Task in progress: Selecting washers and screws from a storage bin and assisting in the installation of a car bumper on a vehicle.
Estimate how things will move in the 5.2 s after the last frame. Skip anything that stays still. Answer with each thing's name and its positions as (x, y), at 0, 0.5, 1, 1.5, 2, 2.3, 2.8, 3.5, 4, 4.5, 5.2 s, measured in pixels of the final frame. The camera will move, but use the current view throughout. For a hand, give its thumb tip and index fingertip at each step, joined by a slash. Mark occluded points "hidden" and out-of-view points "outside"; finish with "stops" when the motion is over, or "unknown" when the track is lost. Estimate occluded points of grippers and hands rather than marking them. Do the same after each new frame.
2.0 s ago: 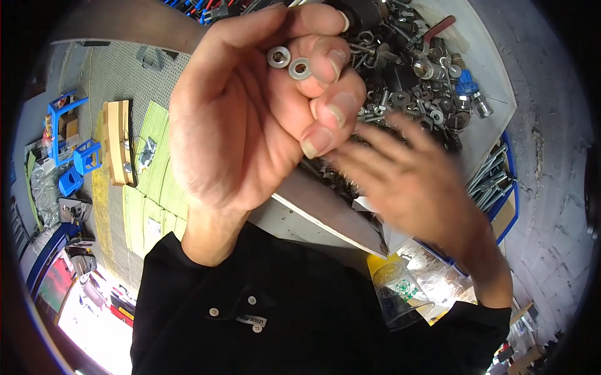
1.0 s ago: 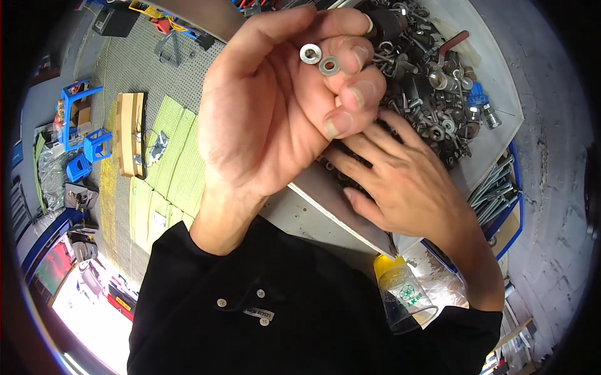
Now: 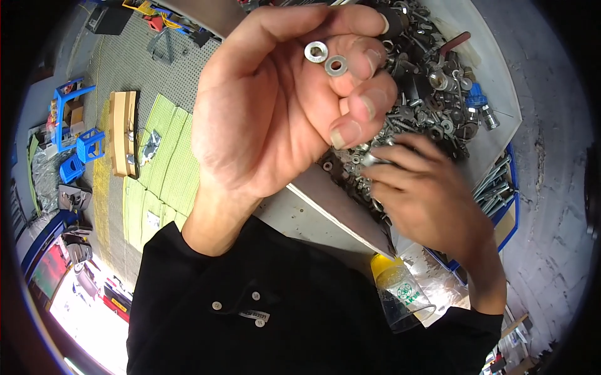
small silver washers: (326, 58) (313, 52) (175, 97) hidden hidden hidden hidden (159, 154) (165, 151) (163, 150) (169, 147)
left hand: outside/(378, 6) outside (135, 68)/(180, 59) (128, 141)/(151, 134) (125, 155)/(145, 148) (127, 157)/(146, 150) (134, 149)/(153, 139) (136, 147)/(157, 139) (143, 142)/(163, 139) (142, 140)/(163, 135) (147, 136)/(168, 135)
right hand: (384, 195)/(381, 191) (351, 190)/(345, 165) (344, 169)/(335, 144) (335, 157)/(314, 134) (361, 166)/(336, 150) (359, 147)/(326, 123) (313, 140)/(301, 126) (306, 129)/(306, 118) (330, 121)/(320, 85) (329, 126)/(323, 82) (385, 62)/(368, 16)

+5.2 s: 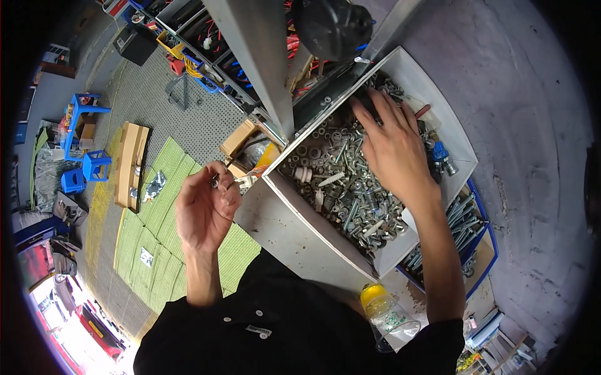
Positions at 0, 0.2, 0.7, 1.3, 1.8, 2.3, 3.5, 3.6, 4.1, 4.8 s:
small silver washers: (215, 182) (209, 183) (208, 173) (212, 173) (215, 173) (217, 174) (280, 195) (288, 198) (299, 209) (312, 209)
dark cylindrical drill chuck: (372, 109) (393, 112) (360, 239) stops
left hand: (198, 170)/(217, 172) (194, 172)/(212, 175) (194, 163)/(210, 159) (199, 165)/(214, 162) (202, 166)/(218, 165) (202, 163)/(221, 165) (309, 188)/(335, 175) (307, 196)/(326, 173) (298, 191)/(331, 169) (306, 165)/(350, 147)
right hand: (368, 137)/(358, 105) (381, 131)/(371, 112) (396, 139)/(395, 126) (371, 133)/(365, 110) (368, 115)/(369, 109) (361, 118)/(372, 111) (382, 110)/(380, 98) (381, 116)/(377, 104) (355, 109)/(359, 99) (406, 118)/(412, 119)

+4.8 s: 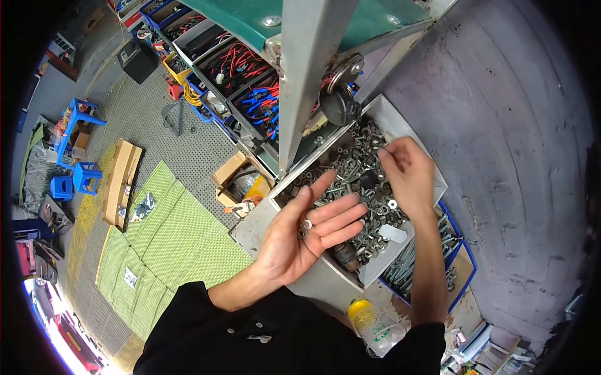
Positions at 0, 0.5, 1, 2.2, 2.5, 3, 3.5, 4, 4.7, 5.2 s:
small silver washers: (306, 226) (318, 237) (329, 248) (322, 260) (329, 262) (324, 262) (338, 269) (350, 272) hidden hidden
metal ball valve with red handle: (395, 147) (395, 147) (395, 147) (395, 147) (396, 146) (397, 144) (392, 144) (360, 159) (359, 171) (359, 171)
left hand: (303, 190)/(336, 177) (325, 203)/(357, 198) (340, 219)/(374, 239) (335, 235)/(366, 258) (343, 237)/(371, 261) (338, 238)/(367, 261) (354, 246)/(381, 272) (366, 252)/(388, 284) (367, 263)/(391, 291) (367, 260)/(391, 287)
right hand: (381, 153)/(387, 153) (371, 155)/(374, 143) (346, 155)/(355, 136) (331, 197)/(337, 172) (372, 158)/(361, 150) (371, 173)/(369, 164) (347, 169)/(369, 148) (339, 183)/(369, 163) (365, 191)/(366, 170) (391, 170)/(387, 165)

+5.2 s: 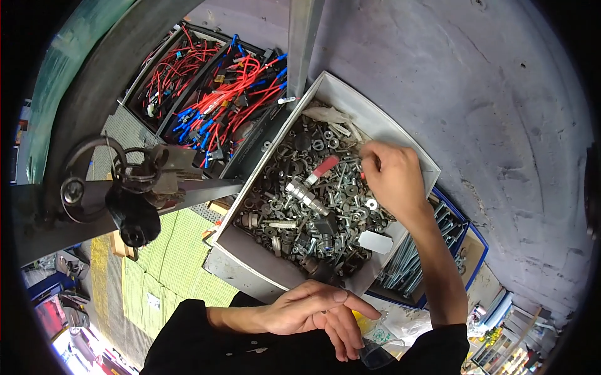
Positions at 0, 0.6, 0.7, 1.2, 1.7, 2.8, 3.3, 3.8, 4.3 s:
small silver washers: hidden (315, 295) (314, 284) (313, 265) (317, 271) (321, 255) hidden hidden hidden
metal fitting with blue collar: (396, 171) (396, 171) (396, 171) (396, 171) (396, 171) (396, 171) (363, 176) (320, 199) (320, 199)
left hand: (340, 292)/(374, 315) (329, 271)/(367, 297) (324, 258)/(365, 273) (321, 236)/(362, 240) (326, 242)/(367, 254) (325, 230)/(355, 229) (341, 285)/(378, 275) (345, 306)/(382, 302) (349, 317)/(382, 316)
right hand: (369, 160)/(364, 153) (360, 140)/(364, 143) (365, 141)/(369, 143) (390, 151)/(389, 153) (375, 153)/(369, 147) (361, 255)/(361, 244) (362, 193)/(372, 171) (318, 199)/(335, 167) (322, 213)/(340, 169)

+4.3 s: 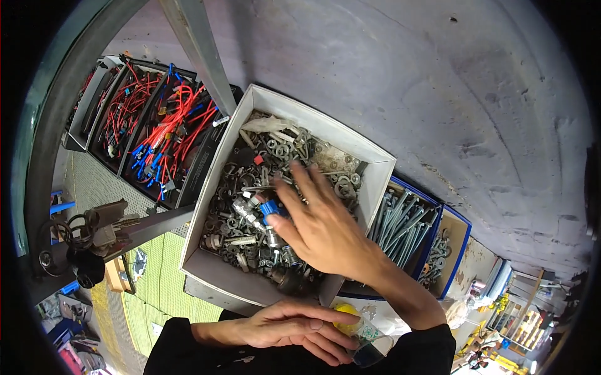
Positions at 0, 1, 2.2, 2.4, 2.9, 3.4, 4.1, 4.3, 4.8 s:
small silver washers: hidden hidden hidden hidden (286, 298) (291, 291) (247, 336) (238, 344) (256, 332)
left hand: (317, 325)/(354, 317) (325, 325)/(359, 320) (316, 330)/(349, 323) (313, 325)/(346, 322) (285, 267)/(324, 252) (285, 261)/(323, 246) (256, 328)/(271, 283) (241, 333)/(261, 299) (226, 312)/(273, 291)
right hand: (271, 227)/(286, 178) (256, 216)/(280, 166) (356, 173)/(356, 174) (356, 170)/(352, 162) (343, 206)/(345, 192) (361, 192)/(360, 189) (363, 187)/(361, 182) (370, 184)/(368, 183) (284, 363)/(270, 353)

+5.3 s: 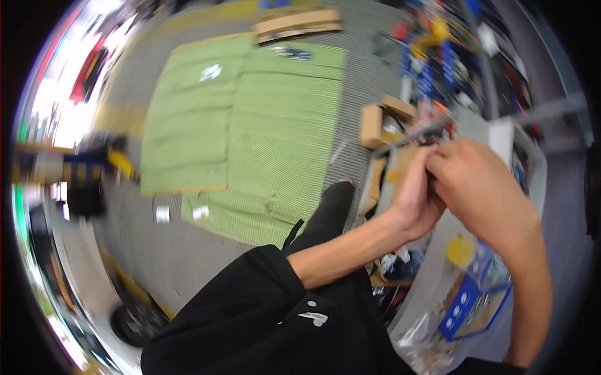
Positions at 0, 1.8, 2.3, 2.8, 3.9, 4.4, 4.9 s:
small silver washers: hidden (132, 228) (76, 165) (90, 113) hidden hidden hidden
left hand: (430, 147)/(452, 150) (140, 239)/(141, 242) (82, 201)/(85, 201) (96, 175)/(97, 180) (81, 126)/(83, 127) (75, 135)/(77, 136) (66, 133)/(67, 133)
right hand: (440, 188)/(438, 176) (131, 223)/(130, 225) (77, 160)/(75, 164) (91, 108)/(90, 111) (82, 90)/(82, 91) (64, 104)/(63, 106) (57, 114)/(57, 113)

